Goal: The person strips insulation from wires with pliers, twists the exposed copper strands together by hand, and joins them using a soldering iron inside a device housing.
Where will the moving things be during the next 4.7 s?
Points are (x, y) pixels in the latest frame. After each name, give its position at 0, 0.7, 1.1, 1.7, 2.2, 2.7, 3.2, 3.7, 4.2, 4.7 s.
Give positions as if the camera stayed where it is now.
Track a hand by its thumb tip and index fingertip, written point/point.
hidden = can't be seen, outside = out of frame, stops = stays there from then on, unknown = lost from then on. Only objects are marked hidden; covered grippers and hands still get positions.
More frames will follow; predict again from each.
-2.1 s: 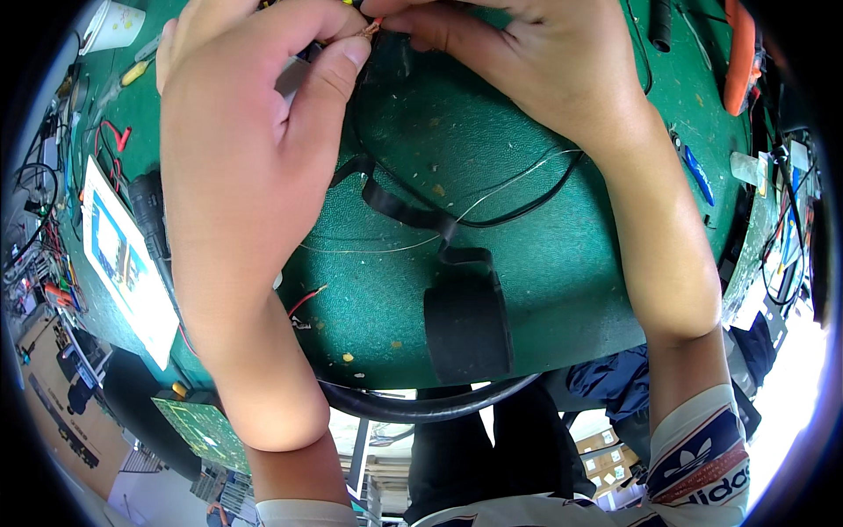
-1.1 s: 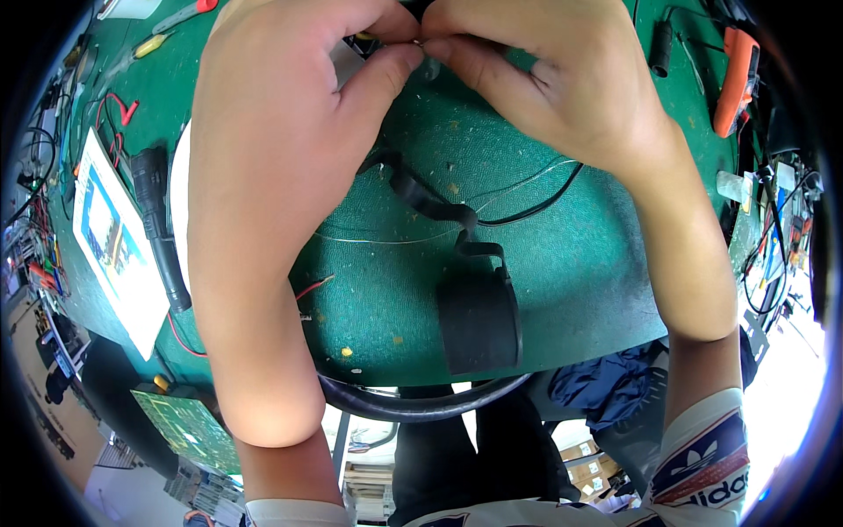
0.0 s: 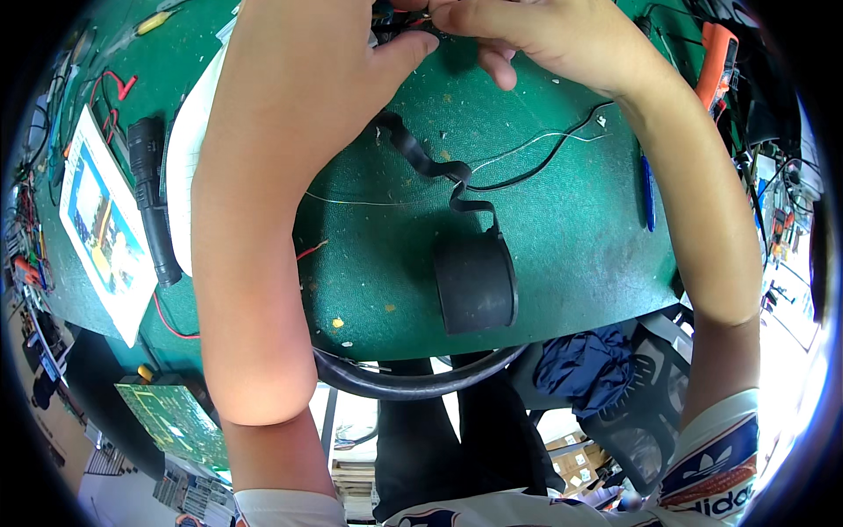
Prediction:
left hand: (407, 28)/(402, 11) (429, 28)/(422, 10) (417, 19)/(410, 11) (423, 18)/(411, 6) (422, 25)/(400, 17) (408, 26)/(384, 21) (436, 24)/(429, 6) (430, 14)/(418, 8) (411, 20)/(397, 17) (431, 15)/(413, 5)
right hand: (451, 25)/(444, 32) (455, 28)/(453, 30) (454, 12)/(448, 19) (478, 10)/outside (443, 4)/outside (439, 7)/outside outside outside (449, 6)/outside (450, 7)/outside

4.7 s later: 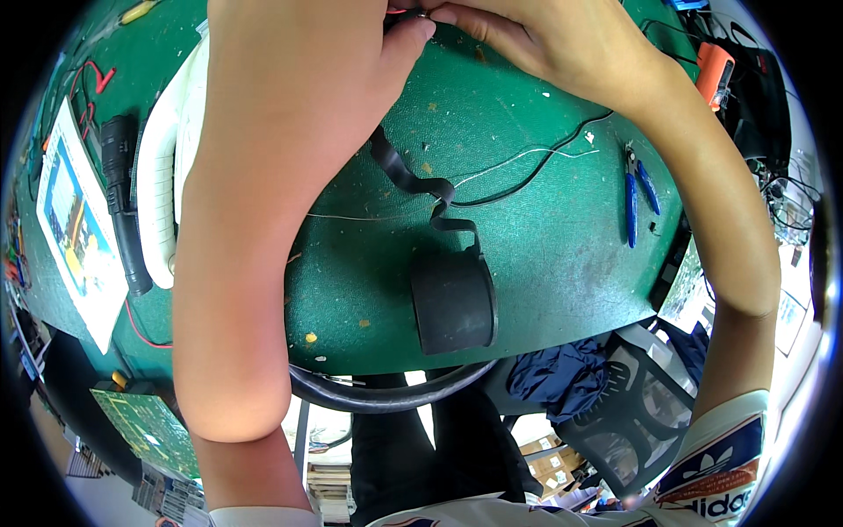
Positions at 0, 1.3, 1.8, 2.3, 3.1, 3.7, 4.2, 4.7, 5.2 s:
left hand: (420, 20)/(403, 8) (395, 20)/(395, 18) (396, 40)/(386, 29) (416, 41)/(415, 21) (414, 22)/(430, 12) (428, 32)/(430, 24) (442, 20)/(434, 8) (427, 13)/outside (402, 14)/(395, 13)
right hand: (441, 12)/outside (437, 9)/outside (446, 20)/outside (451, 29)/(446, 2) (454, 16)/outside (451, 20)/outside (447, 19)/(443, 0) (441, 4)/outside (442, 7)/outside

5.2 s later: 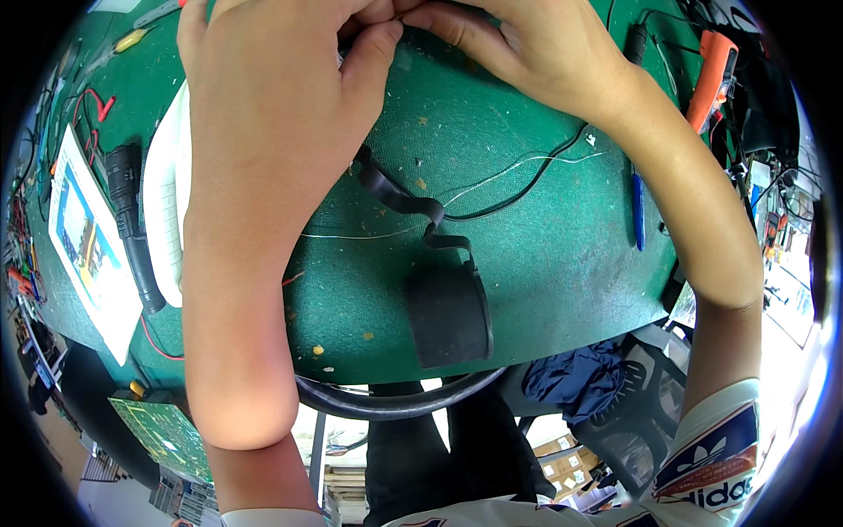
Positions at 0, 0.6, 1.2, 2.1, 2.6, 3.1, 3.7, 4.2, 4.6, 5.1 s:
left hand: (383, 29)/(374, 29) (412, 25)/(406, 20) (387, 30)/(387, 24) (383, 23)/(383, 17) (391, 26)/(388, 8) (397, 37)/(390, 13) (391, 32)/(392, 13) (374, 24)/(377, 19) (389, 25)/(393, 11) (386, 29)/(386, 17)
right hand: (426, 16)/outside (426, 23)/outside (425, 23)/(422, 3) (422, 19)/(417, 1) (430, 17)/outside (428, 15)/outside (428, 18)/outside (421, 12)/outside (411, 15)/outside (415, 10)/outside

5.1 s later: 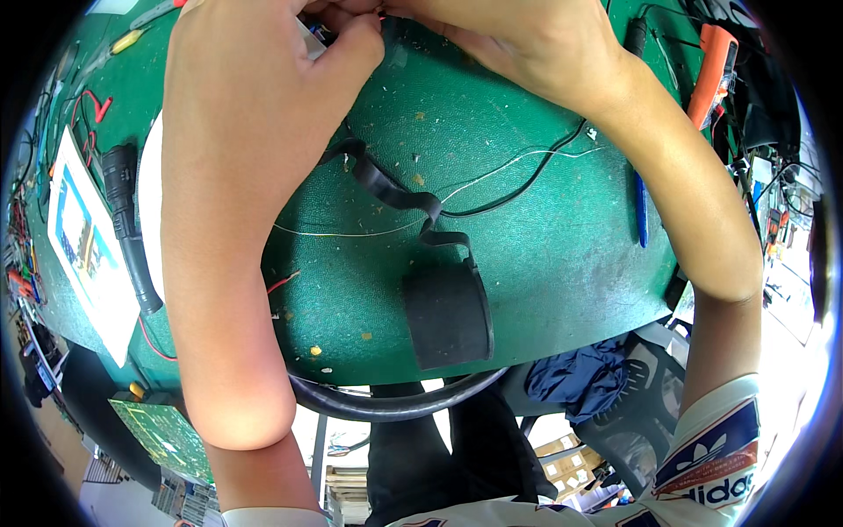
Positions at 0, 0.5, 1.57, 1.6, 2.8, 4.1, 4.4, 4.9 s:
red wire with stripped copper end: (382, 13) (376, 10) outside outside outside (376, 8) (374, 17) (354, 16)
left hand: (379, 23)/(378, 11) (365, 17)/(363, 9) (390, 10)/(373, 11) (387, 9)/(367, 11) (369, 19)/(366, 15) (375, 20)/(379, 3) (346, 27)/outside outside
right hand: (408, 4)/outside (407, 10)/outside (434, 16)/outside (430, 16)/outside (425, 15)/outside (413, 15)/outside (414, 14)/outside (372, 19)/(369, 4)

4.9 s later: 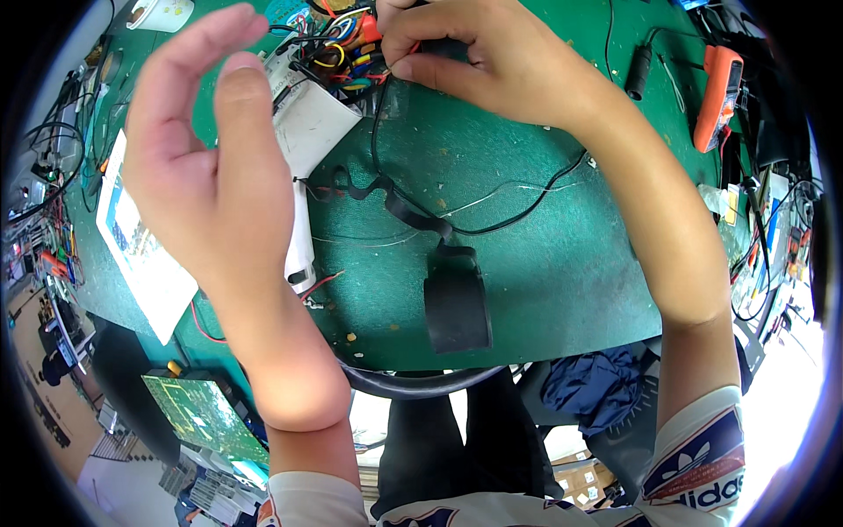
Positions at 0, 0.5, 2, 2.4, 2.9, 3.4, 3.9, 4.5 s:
white device housing with wiring: (303, 138) (227, 206) (247, 183) (266, 186) (350, 222) (409, 242) (402, 239) (336, 175)
red wire with stripped copper end: (393, 69) (389, 69) (375, 85) (416, 84) (495, 107) (487, 102) (487, 96) (472, 105)
left hand: (243, 56)/(243, 17) (321, 44)/(293, 48) (297, 67)/(290, 63) (332, 74)/(327, 65) (442, 133)/(413, 88) (450, 197)/(359, 102) (432, 205)/(383, 144) (378, 159)/(379, 59)
right hand: (408, 71)/(404, 59) (408, 72)/(408, 57) (402, 102)/(403, 102) (434, 113)/(429, 105) (513, 137)/(513, 131) (507, 123)/(504, 115) (506, 124)/(505, 115) (494, 122)/(494, 116)

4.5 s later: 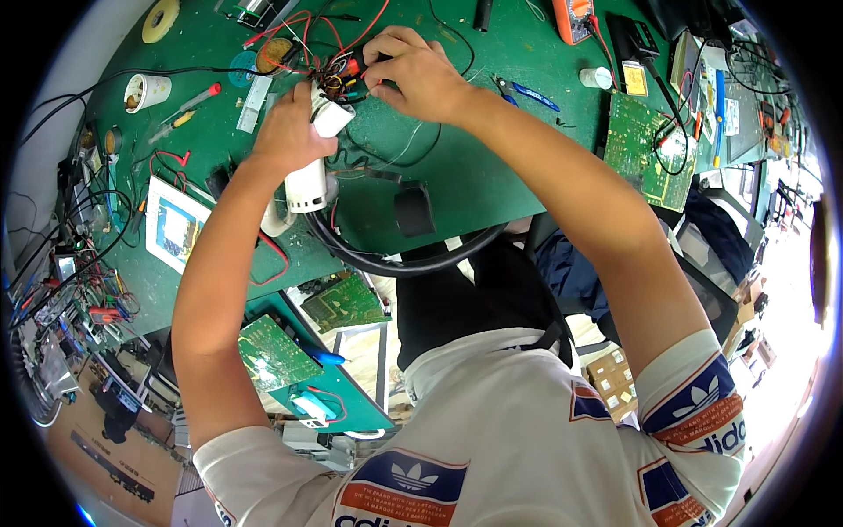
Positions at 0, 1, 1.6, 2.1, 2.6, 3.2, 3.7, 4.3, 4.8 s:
white device housing with wiring: (307, 152) (292, 136) (300, 111) (310, 91) (304, 95) (309, 88) (300, 80) (300, 87) (308, 80)
red wire with stripped copper end: (365, 87) (356, 76) (385, 107) (391, 117) (385, 117) (394, 104) (387, 92) (380, 104) (395, 98)
left hand: (328, 134)/(307, 76) (325, 120)/(285, 90) (334, 115)/(321, 69) (342, 102)/(355, 53) (341, 105)/(343, 52) (350, 98)/(350, 50) (346, 95)/(341, 44) (340, 96)/(338, 43) (351, 92)/(346, 41)
right hand: (382, 90)/(379, 87) (366, 76)/(367, 77) (393, 108)/(390, 103) (396, 123)/(398, 115) (393, 123)/(393, 117) (400, 110)/(400, 106) (397, 94)/(400, 88) (387, 107)/(388, 102) (402, 102)/(399, 94)

